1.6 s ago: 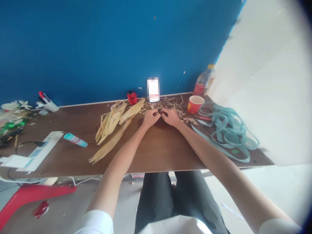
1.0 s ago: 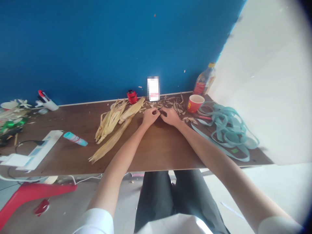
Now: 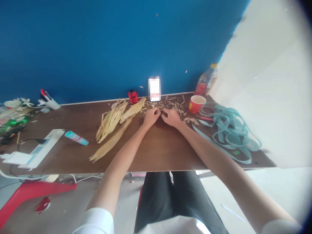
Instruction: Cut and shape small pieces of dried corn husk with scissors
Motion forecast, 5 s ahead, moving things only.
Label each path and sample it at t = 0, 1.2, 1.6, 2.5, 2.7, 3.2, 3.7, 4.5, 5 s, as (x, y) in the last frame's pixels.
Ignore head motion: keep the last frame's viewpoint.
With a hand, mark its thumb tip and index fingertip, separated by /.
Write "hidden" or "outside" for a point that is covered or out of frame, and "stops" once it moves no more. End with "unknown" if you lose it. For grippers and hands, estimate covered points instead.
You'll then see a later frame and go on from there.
black-handled scissors: hidden (161, 112) (161, 112) (161, 112) (161, 112) (157, 112) (156, 112) (153, 111) (156, 110)
long dried corn husk: (112, 142) (112, 142) (112, 142) (112, 142) (112, 142) (109, 144) (138, 128) (143, 119) (147, 119)
left hand: (159, 111)/(160, 114) (159, 112)/(162, 110) (156, 110)/(159, 107) (146, 117)/(148, 111) (145, 122)/(148, 118) (124, 129)/(123, 124) (145, 112)/(141, 110) (145, 113)/(144, 112) (146, 114)/(142, 111)
right hand: (163, 114)/(160, 112) (174, 111)/(177, 110) (184, 104)/(186, 106) (165, 112)/(163, 110) (166, 112)/(165, 110) (164, 112)/(160, 109) (163, 113)/(160, 109) (150, 115)/(153, 107) (153, 116)/(155, 107)

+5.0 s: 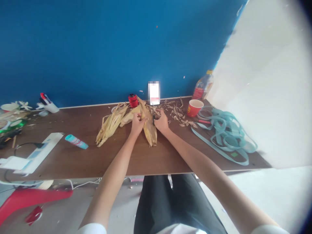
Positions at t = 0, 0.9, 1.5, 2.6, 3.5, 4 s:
black-handled scissors: (156, 114) (164, 110) (168, 123) (163, 123) (157, 122) (159, 121)
long dried corn husk: (147, 122) (154, 114) (144, 104) (139, 104) (137, 107) (141, 108)
left hand: (146, 118)/(142, 114) (156, 125)/(158, 119) (153, 124)/(148, 108) (153, 122)/(144, 107) (153, 119)/(140, 108) (155, 120)/(143, 108)
right hand: (153, 119)/(155, 111) (161, 111)/(163, 107) (168, 128)/(163, 125) (164, 128)/(161, 128) (158, 127)/(157, 127) (159, 126)/(159, 126)

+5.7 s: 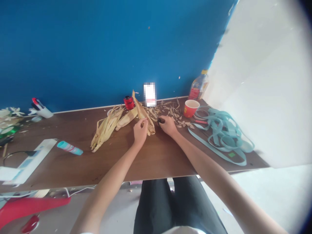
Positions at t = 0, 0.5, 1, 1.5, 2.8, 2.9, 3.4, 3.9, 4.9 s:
black-handled scissors: (160, 120) (159, 119) (154, 126) (154, 127) (154, 132) (154, 130) (156, 124) (160, 115) (161, 108)
long dried corn husk: (142, 114) (150, 116) (142, 124) (143, 123) (136, 119) (133, 120) (132, 123) stops
short corn husk strip: hidden hidden (152, 132) (152, 132) (152, 136) (151, 134) (153, 127) (156, 118) (156, 111)
left hand: (147, 122)/(149, 119) (152, 126)/(155, 123) (148, 121)/(147, 121) (148, 122)/(146, 122) (141, 121)/(139, 122) (139, 121)/(138, 121) (134, 119)/(129, 109) (155, 117)/(155, 120) (153, 112)/(154, 111)
right hand: (159, 123)/(158, 122) (155, 124)/(156, 117) (151, 131)/(150, 126) (150, 132)/(149, 128) (151, 137)/(150, 132) (150, 135)/(150, 130) (151, 127)/(152, 122) (157, 118)/(157, 113) (158, 110)/(159, 105)

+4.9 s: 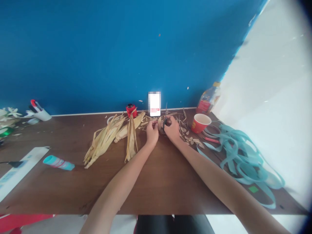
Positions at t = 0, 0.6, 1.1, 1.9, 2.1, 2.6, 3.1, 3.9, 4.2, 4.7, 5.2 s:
black-handled scissors: (166, 120) (164, 122) (166, 121) (166, 121) (161, 123) (156, 126) (156, 126) (157, 126) (157, 126) (163, 123) (165, 122)
short corn husk strip: (160, 124) (160, 125) (158, 123) (158, 123) (150, 120) (147, 119) (148, 119) (150, 120) (151, 120) (155, 121) (159, 122)
left hand: (157, 124)/(158, 123) (157, 123)/(159, 124) (150, 122)/(151, 119) (157, 122)/(158, 122) (151, 120)/(152, 122) (149, 119)/(149, 120) stops
right hand: (163, 122)/(165, 117) (163, 125)/(163, 118) (164, 124)/(164, 118) (163, 124)/(163, 118) (160, 127)/(158, 123) (158, 131)/(156, 127) (159, 131)/(156, 128) (160, 130)/(157, 129) (160, 131)/(157, 130) (162, 126)/(160, 123) (161, 124)/(160, 120)

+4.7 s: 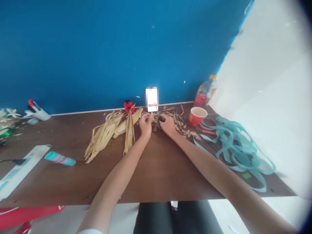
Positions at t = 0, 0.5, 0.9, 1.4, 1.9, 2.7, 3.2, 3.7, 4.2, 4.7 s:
black-handled scissors: (160, 118) (162, 117) (162, 117) (162, 117) (156, 121) stops
left hand: (151, 116)/(150, 114) (155, 116)/(156, 117) (155, 115)/(157, 119) (153, 115)/(153, 117) (147, 113)/(148, 118) (144, 113)/(145, 117) (146, 113)/(146, 117) (147, 113)/(147, 117) (147, 113)/(146, 115) (148, 113)/(147, 118)
right hand: (159, 120)/(157, 118) (158, 118)/(157, 114) (159, 118)/(158, 114) (158, 120)/(157, 116) (156, 125)/(154, 122) (156, 127)/(154, 125) (156, 126)/(154, 125) (157, 126)/(155, 126) (157, 125)/(155, 124) (156, 126)/(154, 123)

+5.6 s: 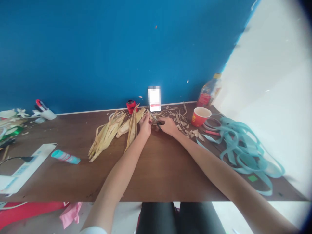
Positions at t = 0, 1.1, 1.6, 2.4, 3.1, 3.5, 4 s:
black-handled scissors: (158, 122) (158, 122) (162, 120) (165, 117) (168, 116) (169, 114) (161, 121)
short corn husk strip: (151, 116) (151, 116) (152, 117) (158, 117) (157, 118) (155, 116) (153, 117)
left hand: (150, 113)/(149, 116) (151, 114)/(150, 115) (152, 113)/(152, 115) (159, 119)/(158, 117) (160, 117)/(159, 118) (160, 117)/(158, 118) (153, 114)/(151, 116)
right hand: (158, 126)/(157, 124) (159, 125)/(157, 123) (161, 122)/(159, 121) (159, 120)/(159, 114) (163, 120)/(163, 111) (165, 117)/(164, 112) (163, 125)/(160, 122)

